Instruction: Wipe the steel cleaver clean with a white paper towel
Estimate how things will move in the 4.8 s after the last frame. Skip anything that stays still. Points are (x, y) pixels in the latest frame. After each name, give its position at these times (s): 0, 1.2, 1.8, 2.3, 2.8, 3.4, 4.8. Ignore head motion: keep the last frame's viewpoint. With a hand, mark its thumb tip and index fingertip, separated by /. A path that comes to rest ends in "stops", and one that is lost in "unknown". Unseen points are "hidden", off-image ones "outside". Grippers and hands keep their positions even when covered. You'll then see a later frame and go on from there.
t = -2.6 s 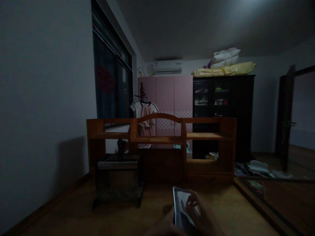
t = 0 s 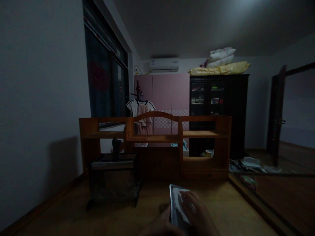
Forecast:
steel cleaver: (178, 217) (179, 218) (179, 222) stops

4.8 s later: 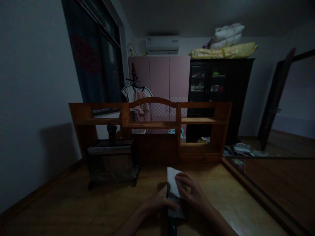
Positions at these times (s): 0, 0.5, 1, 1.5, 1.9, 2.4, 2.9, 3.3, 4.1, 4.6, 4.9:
white paper towel: (174, 180) (173, 180) (173, 180) (173, 180) (173, 181) (173, 180) (172, 180) (172, 184) stops
left hand: (178, 210)/(179, 186) (177, 210)/(179, 186) (178, 210)/(179, 185) (178, 211)/(180, 186) (178, 210)/(180, 185) (179, 210)/(181, 185) (174, 183)/(180, 182) (176, 190)/(178, 183) (178, 195)/(178, 184) (178, 205)/(178, 186) (180, 209)/(180, 184)
right hand: (181, 186)/(176, 178) (181, 186)/(176, 179) (179, 187)/(176, 179) (181, 187)/(176, 178) (180, 188)/(176, 178) (179, 188)/(176, 178) (179, 189)/(175, 178) (180, 189)/(174, 178) (180, 191)/(174, 178) (178, 189)/(175, 177) (178, 192)/(172, 177)

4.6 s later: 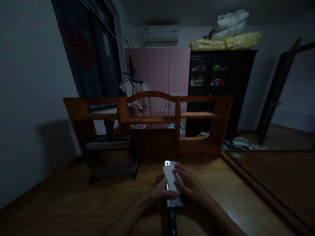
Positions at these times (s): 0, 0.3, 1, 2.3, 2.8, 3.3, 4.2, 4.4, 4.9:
white paper towel: (171, 179) (172, 177) (173, 180) (174, 180) (174, 180) (174, 180) (175, 175) (178, 171) (184, 175)
left hand: (177, 197)/(177, 179) (179, 201)/(179, 177) (179, 203)/(180, 171) (179, 201)/(177, 172) (180, 201)/(177, 171) (179, 201)/(178, 173) (179, 201)/(178, 173) (179, 200)/(180, 177) (179, 200)/(178, 177)
right hand: (177, 182)/(174, 171) (177, 185)/(171, 170) (173, 185)/(169, 169) (176, 181)/(172, 167) (176, 182)/(170, 171) (176, 182)/(174, 167) (178, 178)/(175, 166) (180, 173)/(179, 162) (184, 170)/(180, 174)

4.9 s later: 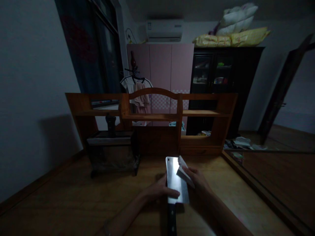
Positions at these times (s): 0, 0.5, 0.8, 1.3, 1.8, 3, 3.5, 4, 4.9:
steel cleaver: (175, 187) (175, 188) (175, 188) (175, 188) (175, 188) (177, 193) (177, 193) (178, 193) (179, 196)
white paper towel: (184, 172) (184, 172) (183, 173) (182, 172) (183, 171) (185, 177) (188, 175) (188, 177) (191, 176)
left hand: (179, 197)/(179, 175) (179, 197)/(179, 174) (179, 197)/(179, 175) (179, 197)/(179, 173) (179, 197)/(179, 174) (180, 204)/(181, 176) (180, 204)/(181, 176) (181, 204)/(181, 177) (182, 209)/(183, 181)
right hand: (184, 168)/(180, 172) (183, 168)/(179, 169) (182, 172)/(178, 168) (182, 176)/(179, 168) (186, 163)/(177, 167) (184, 169)/(181, 173) (188, 163)/(180, 170) (186, 166)/(182, 172) (189, 164)/(185, 168)

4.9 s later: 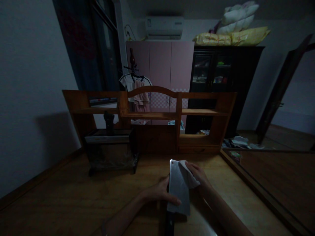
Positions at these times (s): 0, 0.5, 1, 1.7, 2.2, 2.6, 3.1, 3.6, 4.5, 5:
steel cleaver: (177, 194) (177, 195) (177, 194) (177, 194) (177, 194) (177, 194) (177, 194) (176, 194) (174, 192) (172, 187)
white paper towel: (190, 174) (189, 174) (187, 172) (187, 172) (187, 173) (187, 173) (195, 168) (180, 170) (174, 171) (172, 172)
left hand: (179, 207)/(181, 179) (179, 207)/(182, 177) (179, 206)/(182, 177) (179, 206)/(182, 176) (179, 206)/(182, 179) (179, 206)/(182, 178) (179, 206)/(182, 178) (179, 204)/(181, 175) (180, 203)/(183, 178) (179, 198)/(180, 170)
right hand: (187, 162)/(183, 167) (187, 163)/(184, 167) (186, 164)/(183, 166) (184, 166)/(182, 169) (183, 166)/(182, 169) (184, 166)/(182, 170) (196, 160)/(195, 162) (182, 166)/(177, 160) (175, 175)/(171, 161) (174, 176)/(170, 162)

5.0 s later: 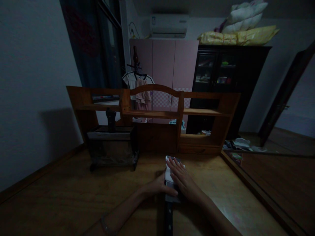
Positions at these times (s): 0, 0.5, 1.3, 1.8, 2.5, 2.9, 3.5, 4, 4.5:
steel cleaver: (171, 186) (171, 186) (171, 188) (172, 188) (172, 189) (172, 188) (175, 192) stops
white paper towel: (172, 170) (173, 171) (175, 173) (177, 174) (175, 168) (179, 165) (184, 169) (188, 170) hidden
left hand: (177, 197)/(180, 169) (178, 197)/(178, 166) (176, 197)/(179, 172) (176, 198)/(179, 171) (176, 198)/(180, 176) (176, 198)/(179, 172) (177, 203)/(180, 176) (176, 206)/(181, 179) (177, 205)/(181, 178)
right hand: (174, 174)/(170, 161) (175, 172)/(173, 159) (174, 181)/(168, 168) (179, 177)/(173, 171) (174, 175)/(168, 164) (179, 170)/(176, 159) (184, 163)/(181, 162) (187, 163)/(183, 164) unknown

